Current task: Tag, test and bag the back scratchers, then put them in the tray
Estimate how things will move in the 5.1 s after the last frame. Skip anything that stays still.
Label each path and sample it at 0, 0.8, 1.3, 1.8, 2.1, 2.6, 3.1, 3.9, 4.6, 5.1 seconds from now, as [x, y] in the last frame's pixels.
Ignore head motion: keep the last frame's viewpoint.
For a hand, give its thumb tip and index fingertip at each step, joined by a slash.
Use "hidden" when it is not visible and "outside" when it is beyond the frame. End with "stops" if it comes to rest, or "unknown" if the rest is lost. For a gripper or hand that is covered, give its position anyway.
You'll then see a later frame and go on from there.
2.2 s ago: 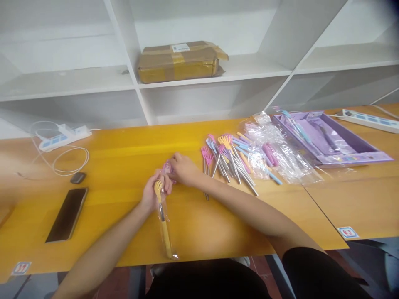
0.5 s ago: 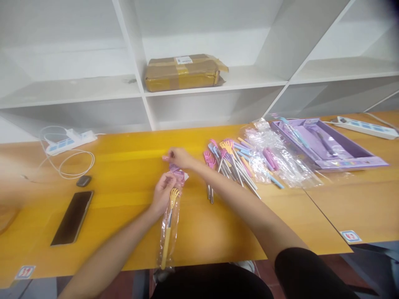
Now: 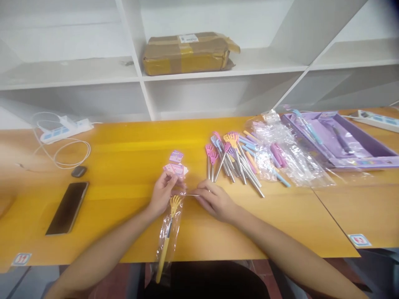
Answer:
yellow back scratcher in clear bag: [168, 233] [174, 237] [177, 235] stops
pink paper tag: [193, 195] [191, 183] [194, 180] [193, 182] [193, 183] [193, 184] [193, 183] [192, 185] [187, 190] [185, 190]
left hand: [178, 176]/[176, 180] [186, 182]/[183, 187] [188, 182]/[186, 186] [186, 181]/[187, 186] [186, 181]/[186, 185] [188, 181]/[187, 184] [188, 181]/[187, 184] [186, 181]/[184, 186] [186, 181]/[183, 186] [185, 178]/[183, 183]
right hand: [199, 196]/[190, 193] [196, 183]/[199, 186] [199, 181]/[202, 184] [199, 183]/[202, 183] [199, 185]/[202, 186] [199, 186]/[201, 186] [198, 185]/[200, 185] [196, 187]/[199, 188] [193, 193]/[190, 190] [193, 196]/[188, 192]

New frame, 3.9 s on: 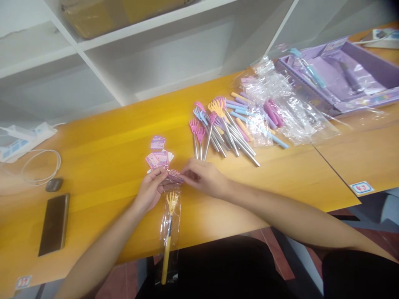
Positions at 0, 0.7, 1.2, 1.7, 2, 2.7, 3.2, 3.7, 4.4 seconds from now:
yellow back scratcher in clear bag: [169, 233] [168, 233] [166, 232] [172, 226] [176, 224] [173, 223] [176, 226] [177, 227] [182, 229]
pink paper tag: [175, 176] [171, 181] [169, 182] [178, 178] [179, 174] [176, 172] [179, 175] [180, 179] [180, 182]
left hand: [168, 172]/[169, 177] [168, 172]/[167, 178] [167, 170]/[167, 174] [176, 180]/[179, 175] [177, 181]/[183, 180] [173, 178]/[177, 179] [177, 181]/[180, 179] [176, 181]/[180, 179] [173, 182]/[180, 185]
right hand: [180, 177]/[183, 177] [179, 184]/[175, 181] [180, 187]/[173, 183] [185, 169]/[184, 169] [184, 171]/[183, 171] [179, 185]/[178, 184] [180, 178]/[177, 170] [179, 184]/[172, 173] [183, 185]/[171, 173]

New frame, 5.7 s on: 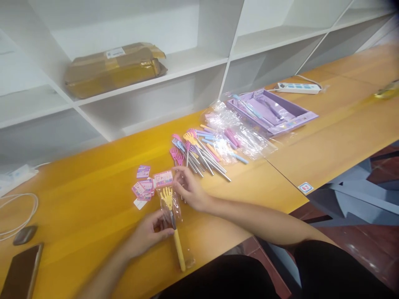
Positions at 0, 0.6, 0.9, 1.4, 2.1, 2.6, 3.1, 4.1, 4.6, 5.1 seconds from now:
yellow back scratcher in clear bag: [175, 224] [185, 140] [247, 88] [259, 92] [255, 114] stops
pink paper tag: [163, 179] [153, 120] [219, 69] [238, 76] [235, 102] stops
yellow claw on telescopic metal rod: [198, 150] [198, 150] [198, 150] [198, 150] [198, 150] [198, 150] [194, 148] [199, 143] [216, 131] [165, 208]
yellow handle grip: [212, 151] [212, 151] [212, 151] [212, 151] [212, 151] hidden hidden hidden [217, 134] [170, 212]
left hand: [173, 229]/[174, 220] [161, 209]/[163, 202] [161, 210]/[164, 203] [161, 210]/[165, 204] [164, 212]/[167, 214] [164, 212]/[168, 215] [161, 209]/[168, 214] [162, 209]/[169, 216] [163, 211]/[169, 214] [169, 218]/[173, 220]
right hand: [173, 184]/[171, 172] [199, 156]/[199, 150] [250, 104]/[257, 93] [268, 102]/[274, 95] [229, 133]/[229, 134] [204, 150]/[213, 155] [201, 158]/[207, 160] [211, 148]/[217, 152] [213, 139]/[217, 143] [177, 209]/[174, 206]

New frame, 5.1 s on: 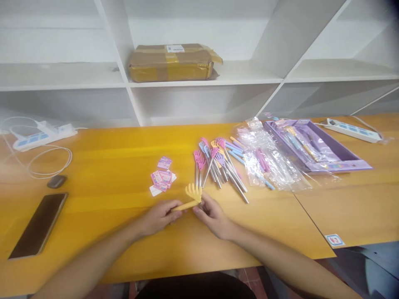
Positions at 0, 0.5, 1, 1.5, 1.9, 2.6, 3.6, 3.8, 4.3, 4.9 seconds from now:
yellow claw on telescopic metal rod: [198, 199] [229, 177] [227, 178] [230, 180] [228, 181] [224, 182] [224, 178] [221, 178] [217, 179] [216, 182]
yellow handle grip: [185, 206] [181, 195] [180, 193] [179, 193] [178, 192] stops
left hand: [183, 211]/[184, 214] [175, 199]/[181, 206] [174, 197]/[180, 198] [174, 196]/[179, 195] [172, 195]/[178, 195] [173, 194]/[175, 201] [172, 194]/[172, 203] [171, 192]/[170, 202] [172, 194]/[169, 204] [171, 194]/[168, 206]
right hand: [196, 206]/[191, 201] [227, 174]/[217, 180] [233, 171]/[223, 179] [235, 173]/[225, 181] [234, 173]/[225, 182] [228, 174]/[219, 185] [247, 162]/[240, 164] [242, 164]/[237, 170] [235, 167]/[235, 174] [230, 170]/[230, 176]

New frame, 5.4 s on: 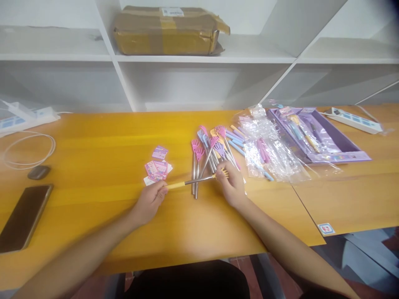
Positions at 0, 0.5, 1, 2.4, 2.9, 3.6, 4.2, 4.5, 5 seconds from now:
yellow claw on telescopic metal rod: [208, 178] [205, 183] [202, 184] [186, 142] [192, 132] [210, 83] [218, 85] [217, 85] [201, 99]
yellow handle grip: [171, 187] [173, 189] [173, 190] [128, 143] [129, 132] outside outside outside [51, 113]
left hand: [167, 187]/[163, 198] [168, 190]/[164, 199] [170, 190]/[165, 199] [161, 140]/[163, 148] [146, 124]/[157, 129] [43, 92]/[32, 94] [38, 106]/[12, 111] [33, 110]/[9, 117] [90, 120]/[76, 125]
right hand: [218, 169]/[217, 175] [211, 174]/[212, 182] [210, 177]/[209, 184] [205, 140]/[192, 142] [212, 130]/[203, 131] [334, 85]/[315, 81] [344, 82]/[326, 83] [338, 82]/[322, 83] [284, 102]/[266, 95]

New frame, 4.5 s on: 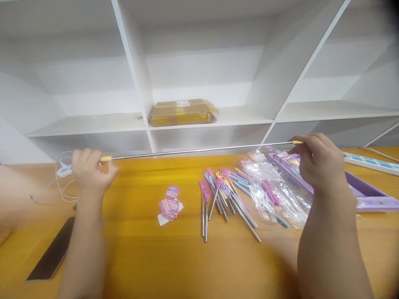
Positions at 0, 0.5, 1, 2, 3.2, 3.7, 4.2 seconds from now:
yellow claw on telescopic metal rod: [211, 149] [202, 155] [188, 181] [191, 180] [208, 154] [194, 157] [208, 158]
yellow handle grip: [92, 161] [120, 164] [156, 176] [157, 175] [103, 164] [88, 164] [111, 167]
left hand: [111, 162]/[102, 167] [136, 167]/[130, 170] [169, 179]/[166, 186] [175, 178]/[179, 178] [117, 160]/[115, 167] [107, 163]/[107, 167] [126, 166]/[127, 170]
right hand: [297, 143]/[289, 143] [264, 155]/[250, 151] [203, 186]/[193, 183] [200, 179]/[196, 183] [287, 151]/[280, 146] [267, 153]/[268, 151] [266, 149]/[270, 150]

